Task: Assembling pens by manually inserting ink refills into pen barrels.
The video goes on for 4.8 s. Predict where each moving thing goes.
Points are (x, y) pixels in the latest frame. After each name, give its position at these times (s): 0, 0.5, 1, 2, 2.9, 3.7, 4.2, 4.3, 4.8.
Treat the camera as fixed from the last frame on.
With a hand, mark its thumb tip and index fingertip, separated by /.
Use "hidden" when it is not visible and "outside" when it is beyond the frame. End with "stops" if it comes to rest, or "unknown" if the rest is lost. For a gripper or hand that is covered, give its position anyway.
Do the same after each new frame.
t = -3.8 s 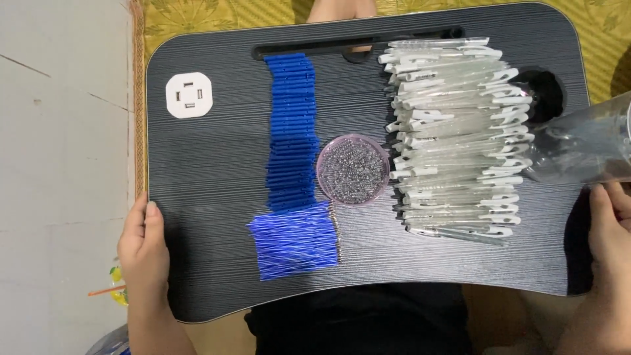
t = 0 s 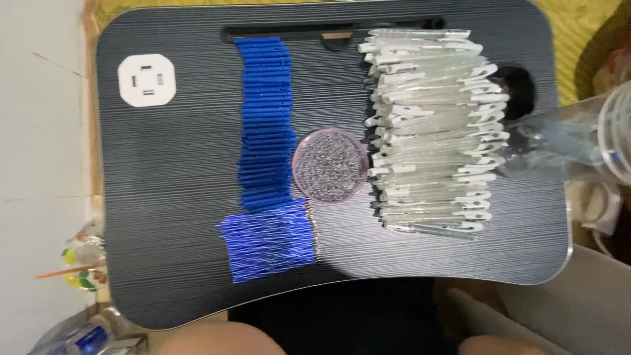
clear pen barrel with white clip: (432, 231) (432, 231) (432, 231) (415, 255) (410, 212) (400, 210) (401, 223) (399, 225) (397, 228)
small metal spring: hidden hidden hidden hidden (347, 173) (369, 198) (372, 210) (370, 208) (370, 219)

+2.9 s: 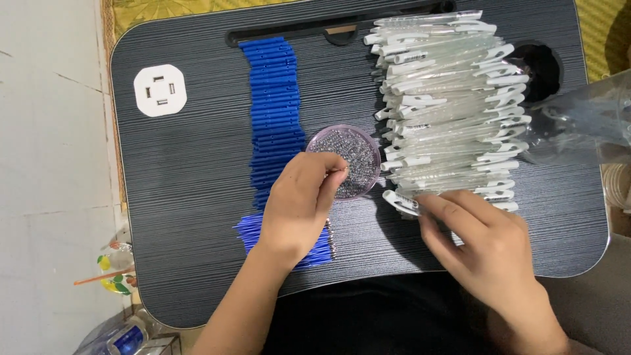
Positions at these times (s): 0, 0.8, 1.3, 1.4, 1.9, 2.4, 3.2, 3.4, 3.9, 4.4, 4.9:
clear pen barrel with white clip: (416, 208) (405, 206) (406, 219) (405, 221) (403, 225) (403, 228) (404, 222) (422, 235) (415, 239) stops
small metal spring: (346, 171) (369, 196) (371, 209) (369, 207) (370, 219) (366, 217) (376, 215) hidden hidden hidden hidden
left hand: (342, 177)/(343, 168) (369, 206)/(377, 178) (363, 223)/(368, 187) (363, 221)/(365, 185) (373, 235)/(372, 183) (378, 235)/(370, 202) (370, 225)/(368, 214) (346, 195)/(345, 185) (283, 197)/(281, 191) (236, 228)/(235, 217) (250, 231)/(243, 223)
right hand: (430, 217)/(423, 196) (420, 209)/(411, 193) (407, 231)/(405, 211) (406, 233)/(403, 212) (406, 238)/(398, 215) (404, 240)/(396, 217) (404, 236)/(400, 211) (409, 238)/(412, 219) (400, 245)/(399, 227) stops

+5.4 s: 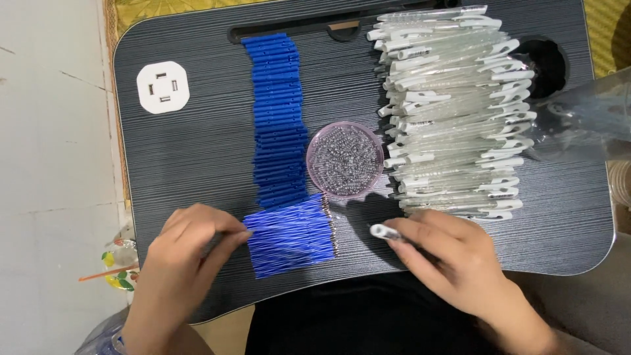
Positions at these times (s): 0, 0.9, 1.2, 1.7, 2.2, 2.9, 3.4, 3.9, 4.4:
clear pen barrel with white clip: (398, 236) (376, 246) (402, 249) (410, 253) (385, 236) (368, 250) (367, 248) (393, 328) hidden
blue ink refill: (286, 227) (310, 254) (406, 252) hidden hidden hidden hidden (405, 333) hidden
blue pen plunger: hidden hidden hidden (277, 202) (322, 233) hidden hidden hidden hidden
left hand: (245, 241)/(238, 238) (283, 270)/(274, 261) (276, 245)/(266, 214) (268, 212)/(261, 200) (304, 242)/(296, 232) (346, 254)/(334, 245) (344, 234)/(332, 243) (362, 313)/(339, 306) (364, 314)/(369, 263)
right hand: (396, 246)/(389, 226) (386, 249)/(372, 228) (391, 254)/(396, 235) (393, 253)/(397, 236) (385, 241)/(371, 216) (379, 250)/(364, 234) (383, 247)/(363, 234) (390, 316)/(375, 344) (504, 296)/(509, 276)

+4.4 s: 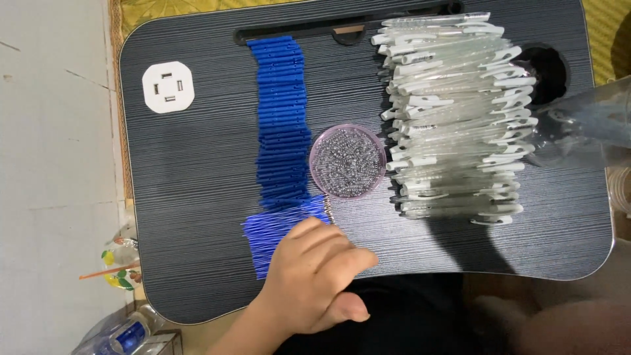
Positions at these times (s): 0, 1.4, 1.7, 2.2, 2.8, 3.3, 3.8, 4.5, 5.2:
clear pen barrel with white clip: hidden (446, 208) (490, 230) (480, 214) (455, 220) (485, 218) (518, 203) (512, 201) (439, 209)
blue pen plunger: hidden hidden hidden hidden hidden hidden (284, 206) (239, 185) (239, 192)
left hand: (369, 312)/(373, 263) (353, 188)/(352, 183) (347, 189)/(351, 174) (368, 221)/(379, 206) (378, 259)/(381, 231) (332, 229)/(325, 208) (283, 213)/(273, 200) (252, 229)/(249, 219) (251, 235)/(250, 226)
right hand: (506, 297)/(511, 277) (463, 223)/(462, 208) (468, 233)/(476, 223) (489, 218)/(491, 207) (473, 216)/(465, 212) (516, 197)/(503, 194) (536, 185)/(520, 187) (531, 186)/(517, 187) (455, 211)/(454, 204)

